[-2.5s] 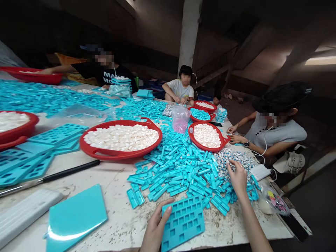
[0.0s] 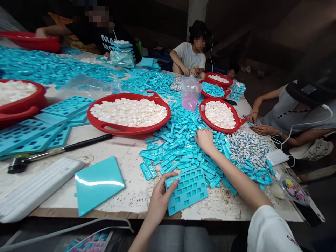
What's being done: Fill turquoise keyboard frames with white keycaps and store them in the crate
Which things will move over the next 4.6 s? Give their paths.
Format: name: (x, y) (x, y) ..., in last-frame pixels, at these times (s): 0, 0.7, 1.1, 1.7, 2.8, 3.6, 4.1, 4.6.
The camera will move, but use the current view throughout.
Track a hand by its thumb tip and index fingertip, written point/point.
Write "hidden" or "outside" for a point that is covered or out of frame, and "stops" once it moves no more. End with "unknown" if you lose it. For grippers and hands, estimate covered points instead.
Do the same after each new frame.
turquoise keyboard frame: (186, 190) (185, 191) (184, 193) (185, 195) (185, 197) (186, 189) (187, 190) (187, 192)
white keycap: hidden (198, 137) (180, 179) stops
small blue-and-white key switch: hidden hidden hidden hidden hidden (237, 144) (215, 150) (183, 177)
left hand: (177, 178)/(177, 175) (177, 179)/(178, 175) (175, 177)/(180, 174) (182, 182)/(181, 177) (182, 180)/(179, 179) stops
right hand: (196, 135)/(197, 135) (196, 139)/(196, 136) (180, 182)/(179, 178) (180, 183)/(177, 182) (183, 184)/(177, 180) (234, 145)/(235, 143) (214, 152)/(214, 150) (185, 182)/(182, 179)

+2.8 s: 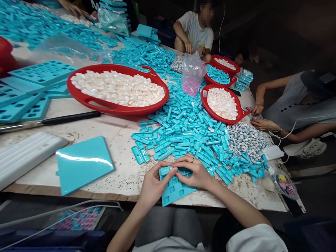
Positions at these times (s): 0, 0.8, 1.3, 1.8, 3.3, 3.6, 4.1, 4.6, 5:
turquoise keyboard frame: (177, 185) (180, 178) (181, 178) (180, 181) (182, 179) (182, 179) (181, 179) (180, 179) (181, 183)
small blue-and-white key switch: hidden (237, 138) (214, 141) (178, 165) (180, 166) (179, 166) (178, 165) (178, 166) hidden
white keycap: hidden hidden hidden hidden hidden (212, 130) (193, 153) (184, 164) (181, 170)
left hand: (176, 168)/(173, 167) (175, 167)/(172, 165) (176, 167)/(173, 166) (178, 168)/(174, 165) (173, 164)/(174, 164) (174, 165)/(174, 165) (175, 164)/(174, 163) (175, 165)/(176, 158) (175, 167)/(180, 164)
right hand: (177, 173)/(171, 168) (234, 138)/(234, 136) (212, 143)/(213, 141) (179, 170)/(176, 167) (204, 142)/(201, 138) (212, 129)/(212, 130) (193, 155)/(190, 152) (184, 167)/(182, 163) (182, 173)/(179, 168)

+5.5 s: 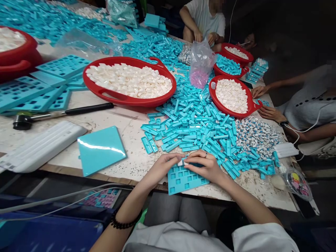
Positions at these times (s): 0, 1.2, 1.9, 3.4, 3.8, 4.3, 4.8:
white keycap: (180, 163) (180, 164) hidden hidden (180, 174) (182, 184) (182, 183)
white keycap: (186, 163) hidden hidden hidden (186, 170) (188, 179) (188, 178)
left hand: (182, 158)/(187, 159) (189, 165)/(187, 159) (191, 162)/(189, 159) (189, 162)/(187, 161) (188, 176)/(186, 160) (178, 184)/(183, 168) (179, 180)/(185, 167)
right hand: (186, 167)/(183, 163) (187, 167)/(182, 164) (185, 165)/(184, 162) (186, 167)/(182, 160) (189, 172)/(186, 154) (185, 188)/(183, 174) (185, 184)/(184, 169)

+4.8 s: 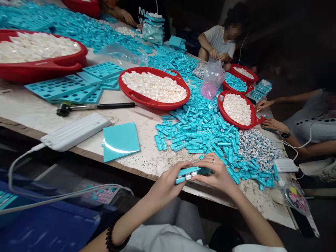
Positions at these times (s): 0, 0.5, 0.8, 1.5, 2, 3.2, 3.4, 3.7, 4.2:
turquoise keyboard frame: (191, 173) (188, 173) (189, 174) (188, 177) (187, 179) (191, 179) (191, 179) (192, 179) (184, 180)
white keycap: (188, 177) hidden hidden hidden hidden hidden hidden hidden (179, 164)
white keycap: (194, 174) hidden hidden hidden hidden hidden hidden hidden (184, 164)
small blue-and-white key switch: hidden hidden hidden (243, 145) (192, 162) (192, 160) (191, 161) (192, 160) hidden
left hand: (185, 176)/(192, 164) (189, 160)/(188, 158) (190, 161)/(188, 159) (189, 163)/(189, 162) (189, 161)/(190, 160) (191, 162)/(191, 161) (190, 165)/(190, 164) (195, 153)/(192, 157) (222, 132)/(223, 132)
right hand: (191, 179)/(191, 165) (241, 147)/(240, 144) (242, 148)/(239, 145) (241, 148)/(239, 145) (196, 167)/(192, 163) (194, 165)/(191, 162) (193, 167)/(192, 165) (192, 167)/(190, 164) (187, 168)/(187, 162)

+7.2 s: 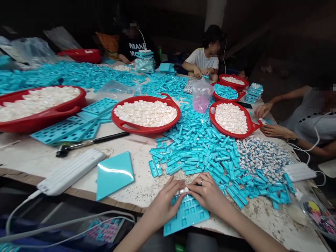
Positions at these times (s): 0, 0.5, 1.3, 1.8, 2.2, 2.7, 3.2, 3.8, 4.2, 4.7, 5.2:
turquoise keyboard frame: (185, 211) (185, 213) (185, 212) (187, 212) (187, 212) (188, 209) (186, 207) (181, 204) (182, 204) (180, 208) (179, 206)
white keycap: (182, 192) (177, 194) hidden hidden hidden hidden hidden hidden hidden hidden (174, 187)
small blue-and-white key switch: hidden hidden hidden hidden hidden hidden (250, 161) (189, 188) (189, 186) stops
left hand: (184, 194)/(189, 191) (184, 193)/(188, 190) (185, 192)/(188, 191) (185, 192)/(187, 192) (185, 193)/(187, 194) (185, 193)/(188, 185) (191, 211)/(192, 188) (185, 202)/(189, 181) (184, 201)/(189, 181) (192, 166)/(197, 161) (209, 146)/(210, 146)
right hand: (187, 193)/(185, 190) (187, 195)/(184, 189) (187, 193)/(185, 189) (188, 193)/(187, 191) (189, 192)/(185, 191) (216, 170)/(214, 165) (247, 158)/(245, 158) (191, 190)/(189, 188) stops

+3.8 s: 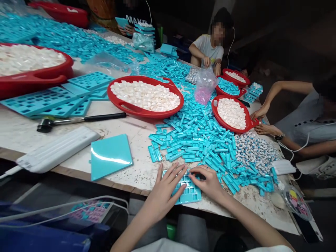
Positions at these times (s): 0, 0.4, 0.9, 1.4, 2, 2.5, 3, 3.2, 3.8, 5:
white keycap: hidden hidden hidden hidden hidden (210, 135) (188, 156) (182, 168) (187, 172) (186, 174)
left hand: (184, 186)/(190, 167) (184, 185)/(189, 167) (194, 153)/(198, 150) (209, 137)/(210, 138) (210, 138)/(211, 138) (210, 136)/(211, 135) (188, 158)/(188, 155) (181, 171)/(182, 167) (186, 175)/(188, 170) (184, 177)/(187, 171)

